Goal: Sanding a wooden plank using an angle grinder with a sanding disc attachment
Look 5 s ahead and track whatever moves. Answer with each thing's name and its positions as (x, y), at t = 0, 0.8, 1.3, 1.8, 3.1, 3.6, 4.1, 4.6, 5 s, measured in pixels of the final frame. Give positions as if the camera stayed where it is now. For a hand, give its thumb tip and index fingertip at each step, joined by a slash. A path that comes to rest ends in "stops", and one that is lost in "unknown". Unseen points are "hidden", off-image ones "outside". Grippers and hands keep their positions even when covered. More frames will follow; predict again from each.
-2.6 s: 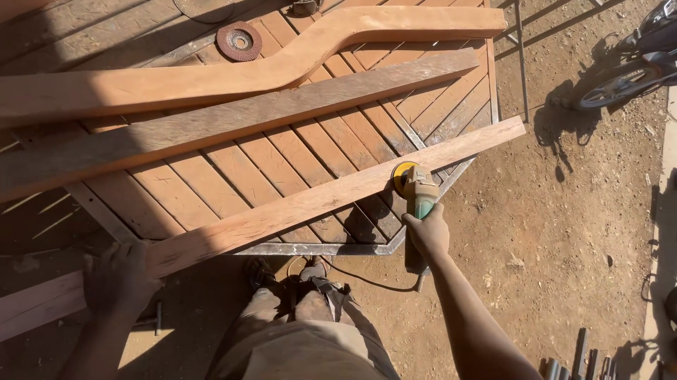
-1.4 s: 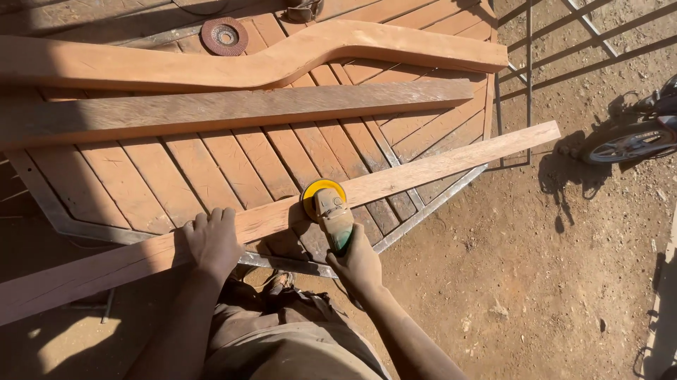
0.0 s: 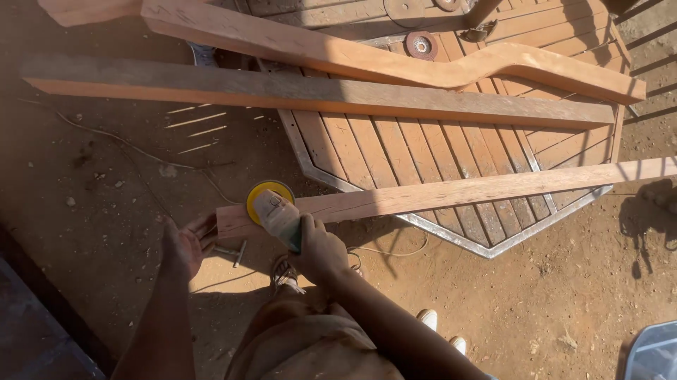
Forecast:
green angle grinder with yellow sanding disc: (282, 222) (282, 231) (375, 227) (398, 227) (342, 236) (322, 246) (473, 301) (429, 268) (368, 235)
long straight pale wooden plank: (444, 194) (434, 194) (456, 196) (456, 196) (428, 198) (424, 199) (439, 198) (445, 189) (442, 186)
left hand: (157, 217)/(211, 213) (153, 227)/(208, 217) (166, 72)/(133, 41) outside (164, 217)/(216, 214) (172, 214)/(214, 218) (225, 204)/(227, 219) (237, 208)/(239, 239) (224, 203)/(241, 223)
right hand: (293, 254)/(305, 225) (290, 264)/(306, 237) (367, 255)/(387, 238) (384, 252)/(406, 244) (338, 270)/(361, 241) (324, 282)/(344, 248) (455, 293)/(462, 300) (415, 272)/(410, 264) (346, 252)/(358, 251)

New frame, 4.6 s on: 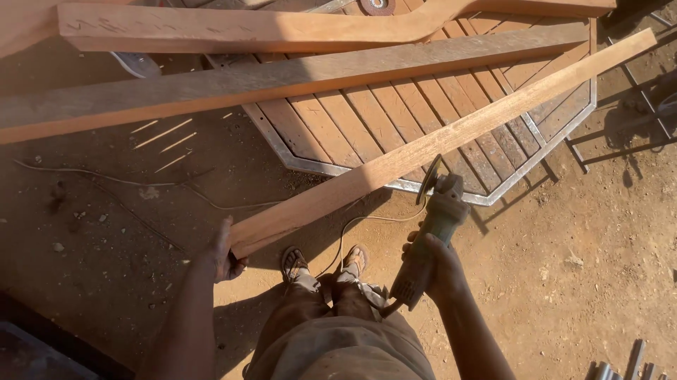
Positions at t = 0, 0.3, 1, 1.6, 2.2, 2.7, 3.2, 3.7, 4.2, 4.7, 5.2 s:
green angle grinder with yellow sanding disc: (436, 230) (368, 213) (364, 195) (285, 223) (290, 234) (307, 232) (348, 227) (310, 236) (411, 199) (293, 237) (406, 189)
long straight pale wooden plank: (434, 145) (430, 142) (432, 141) (423, 146) (418, 149) (423, 147) (436, 142) stops
left hand: (228, 217)/(240, 246) (213, 216)/(237, 231) (193, 221)/(239, 214) (183, 221)/(242, 212) (179, 222)/(239, 213) (183, 221)/(240, 216) (189, 222)/(240, 218) (193, 229)/(243, 222) (233, 215)/(246, 228) (202, 228)/(243, 223) (197, 235)/(244, 223)
right hand: (422, 237)/(416, 230) (350, 235)/(362, 231) (349, 219)/(373, 206) (291, 257)/(309, 230) (298, 271)/(311, 241) (311, 270)/(327, 242) (348, 260)/(367, 236) (322, 269)/(334, 244) (393, 220)/(419, 207) (311, 268)/(320, 234) (385, 207)/(412, 195)

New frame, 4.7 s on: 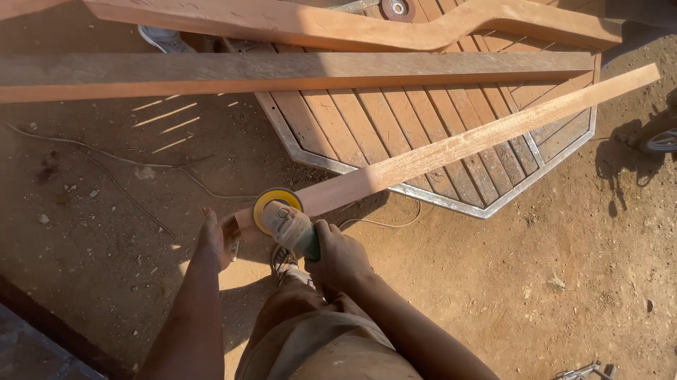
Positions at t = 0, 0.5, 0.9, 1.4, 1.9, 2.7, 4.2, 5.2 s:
green angle grinder with yellow sanding disc: (293, 229) (410, 194) (268, 217) (444, 186) (335, 223) (315, 236) (459, 165) (458, 171)
long straight pale wooden plank: (439, 153) (441, 154) (440, 153) (445, 153) (436, 156) (434, 153) (453, 147) (428, 156)
left hand: (199, 212)/(241, 211) (194, 218)/(242, 211) (190, 220)/(241, 211) (254, 199)/(244, 213) (249, 196)/(243, 208) (238, 199)/(239, 212) (250, 197)/(223, 200) (336, 212)/(317, 189)
right hand: (308, 261)/(320, 229) (387, 209)/(414, 201) (283, 253)/(299, 224) (420, 199)/(445, 192) (343, 257)/(360, 226) (328, 269)/(343, 236) (448, 185)/(466, 176) (461, 198)/(474, 177)

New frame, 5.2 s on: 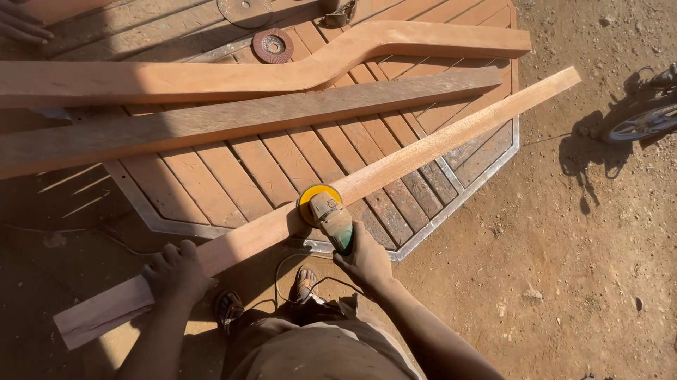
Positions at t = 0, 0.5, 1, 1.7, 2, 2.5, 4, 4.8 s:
green angle grinder with yellow sanding disc: (334, 224) (356, 221) (365, 226) (186, 288) (94, 334) (126, 345) (367, 212) (375, 212)
long straight pale wooden plank: (338, 194) (339, 197) (336, 198) (343, 190) (343, 190) (343, 190) (343, 190) (367, 174)
left hand: (216, 281)/(189, 259) (216, 279)/(189, 258) (198, 270)/(188, 259) (202, 321)/(192, 325) (128, 346)/(158, 342) (145, 374)/(171, 379) (332, 241)/(318, 251) (300, 223)/(276, 214)
right hand: (338, 256)/(355, 228) (348, 252)/(370, 231) (357, 257)/(379, 237) (203, 331)/(215, 294) (136, 358)/(128, 321) outside/(160, 343) (368, 244)/(384, 217) (393, 245)/(397, 210)

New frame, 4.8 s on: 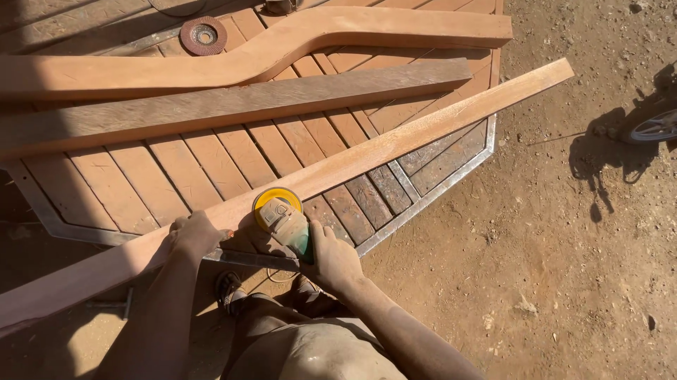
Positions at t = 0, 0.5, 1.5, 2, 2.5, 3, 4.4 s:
green angle grinder with yellow sanding disc: (289, 228) (425, 174) (404, 163) (345, 174) (391, 160) (381, 169) (483, 127)
long straight pale wooden plank: (312, 179) (312, 183) (311, 184) (308, 185) (317, 185) (308, 189) (345, 171)
left hand: (224, 234)/(202, 222) (224, 233)/(205, 225) (225, 233)/(207, 225) (225, 235)/(209, 226) (225, 233)/(207, 225) (228, 233)/(208, 227) (264, 221)/(228, 218)
right hand: (306, 266)/(316, 227) (406, 191)/(432, 182) (390, 186)/(413, 172) (348, 206)/(366, 177) (378, 184)/(401, 167) (370, 194)/(393, 180) (472, 146)/(490, 138)

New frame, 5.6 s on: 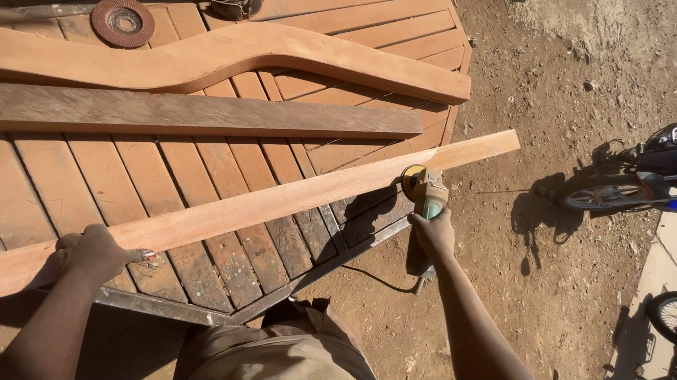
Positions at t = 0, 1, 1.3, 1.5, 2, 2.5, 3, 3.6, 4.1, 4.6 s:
green angle grinder with yellow sanding disc: (428, 206) (426, 195) (289, 222) (337, 200) (384, 199) (400, 202) (315, 211) (459, 197) (336, 233) (373, 221)
long straight pale wooden plank: (270, 203) (273, 207) (273, 212) (270, 207) (274, 209) (260, 217) (245, 221) (262, 216) stops
left hand: (150, 255)/(102, 241) (147, 258)/(103, 244) (146, 259)/(99, 245) (149, 256)/(104, 244) (209, 255)/(195, 203) (152, 272)/(154, 236) (130, 266)/(125, 234) (131, 271)/(116, 237) (124, 262)/(111, 237) (120, 259)/(112, 235)
right hand: (410, 221)/(430, 220) (406, 213)/(428, 208) (310, 247)/(318, 228) (339, 232)/(359, 216) (374, 223)/(394, 214) (389, 229)/(412, 223) (319, 244)/(336, 229) (438, 209)/(459, 209) (346, 264)/(359, 250) (361, 252)/(383, 244)

